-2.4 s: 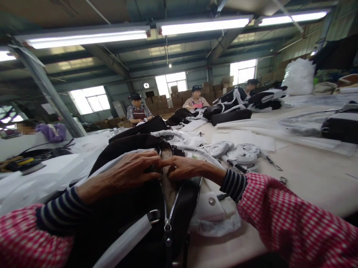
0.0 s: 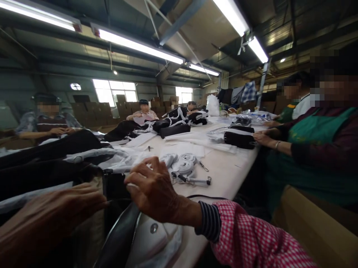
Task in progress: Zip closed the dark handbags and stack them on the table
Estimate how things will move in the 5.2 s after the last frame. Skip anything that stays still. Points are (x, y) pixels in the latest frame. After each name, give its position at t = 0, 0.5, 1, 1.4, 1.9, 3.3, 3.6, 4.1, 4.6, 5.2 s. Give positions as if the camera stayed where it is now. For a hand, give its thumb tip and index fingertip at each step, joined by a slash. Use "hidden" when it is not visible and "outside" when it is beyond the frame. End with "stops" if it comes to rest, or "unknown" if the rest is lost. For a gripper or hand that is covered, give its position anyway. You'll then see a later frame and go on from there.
black handbag with beige lining: hidden (77, 207) (70, 202) (70, 202) (70, 202) outside outside (67, 265) (65, 267) outside
coiled white-wrapped strap with metal clasps: (182, 167) (182, 167) (185, 166) (184, 168) (184, 169) (179, 170) (152, 200) (153, 208) (149, 206) (146, 204)
right hand: (126, 191)/(123, 190) (140, 217)/(141, 220) (196, 168)/(195, 168) (201, 180)/(203, 183) (195, 178)/(195, 181) (169, 150)/(176, 152) (121, 177)/(127, 181) (104, 198)/(109, 201) (102, 201)/(110, 196) (95, 201)/(106, 196)

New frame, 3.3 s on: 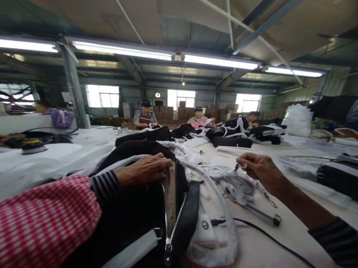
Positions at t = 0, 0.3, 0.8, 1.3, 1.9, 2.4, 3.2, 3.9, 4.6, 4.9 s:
black handbag with beige lining: (148, 205) (150, 207) (150, 206) (150, 207) (148, 205) (150, 205) (152, 204) (152, 203) (153, 199) (155, 200)
coiled white-wrapped strap with metal clasps: (239, 185) (209, 198) (206, 206) (204, 201) (203, 199) (203, 198) (205, 200) (203, 200) (194, 198) (196, 199)
left hand: (168, 174)/(172, 170) (162, 171)/(163, 168) (159, 168)/(159, 170) (161, 162)/(159, 166) (161, 163)/(159, 166) (162, 164)/(160, 167) (169, 165)/(172, 165) (170, 162)/(167, 157) (170, 163)/(172, 160) (171, 165)/(172, 167)
right hand: (234, 160)/(238, 165) (191, 167)/(193, 172) (175, 177)/(177, 180) (174, 179)/(180, 178) (171, 176)/(178, 176) (171, 175)/(176, 175) (175, 174)/(175, 176) (178, 158)/(180, 162) (168, 162)/(171, 165) (169, 161)/(173, 165)

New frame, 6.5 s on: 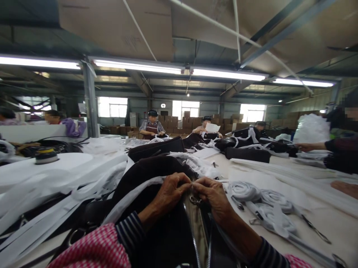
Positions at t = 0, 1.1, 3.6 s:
black handbag with beige lining: (176, 220) (170, 257) (128, 117)
coiled white-wrapped strap with metal clasps: hidden (233, 230) (141, 113)
left hand: (192, 184)/(192, 188) (196, 242)/(205, 252) (146, 147)/(145, 145)
right hand: (192, 183)/(195, 188) (238, 255)/(222, 212) (165, 127)/(167, 126)

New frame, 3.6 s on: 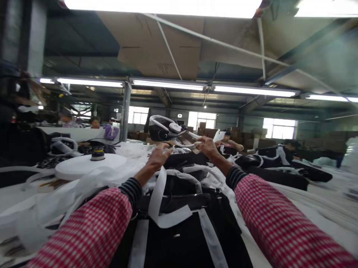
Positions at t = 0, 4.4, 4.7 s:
black handbag with leather trim: (182, 231) (180, 234) (190, 233)
left hand: (179, 159)/(177, 156) (198, 204)/(200, 190) (222, 195)/(223, 193)
right hand: (195, 142)/(196, 141) (229, 216)/(226, 207) (223, 205)/(219, 204)

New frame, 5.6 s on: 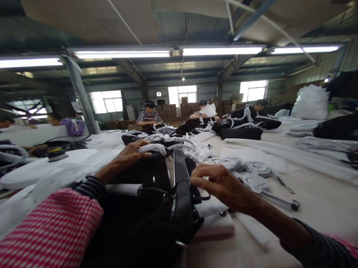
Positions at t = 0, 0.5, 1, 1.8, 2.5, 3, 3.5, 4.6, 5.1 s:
black handbag with leather trim: (154, 205) (152, 210) (150, 209) (154, 193) (152, 197) (154, 194) (157, 199) (152, 196) (157, 201)
left hand: (152, 152)/(150, 146) (170, 181)/(172, 180) (155, 174)/(149, 179) (161, 166)/(167, 167) (165, 164)/(166, 167) (162, 164)/(163, 168) (159, 167)/(163, 167) (165, 165)/(164, 166) (164, 163)/(165, 165)
right hand: (189, 181)/(193, 192) (169, 195)/(168, 193) (171, 191)/(170, 193) (164, 203)/(173, 199) (205, 171)/(202, 173) (203, 172)/(201, 168) (204, 171)/(200, 169) (203, 168)/(202, 168) (210, 162)/(213, 164)

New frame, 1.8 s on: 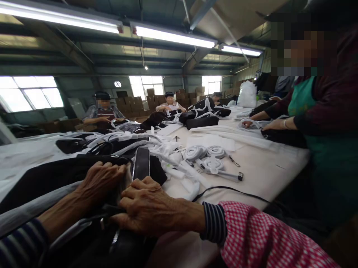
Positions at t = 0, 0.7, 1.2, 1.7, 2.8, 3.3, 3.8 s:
black handbag with leather trim: (101, 212) (99, 217) (103, 212) (109, 216) (102, 215) (108, 219) (108, 225)
small green tag: hidden hidden hidden hidden (169, 165) (173, 161) (108, 166)
left hand: (114, 172)/(123, 171) (118, 169)/(120, 172) (113, 170)/(117, 174) (109, 175)/(115, 174) (118, 170)/(118, 171) (115, 169)/(118, 170) (107, 172)/(110, 173)
right hand: (108, 225)/(126, 212) (170, 165)/(167, 167) (169, 166)/(167, 162) (170, 164)/(167, 163) (169, 161)/(168, 162) (174, 155)/(177, 156) (114, 163)/(117, 162)

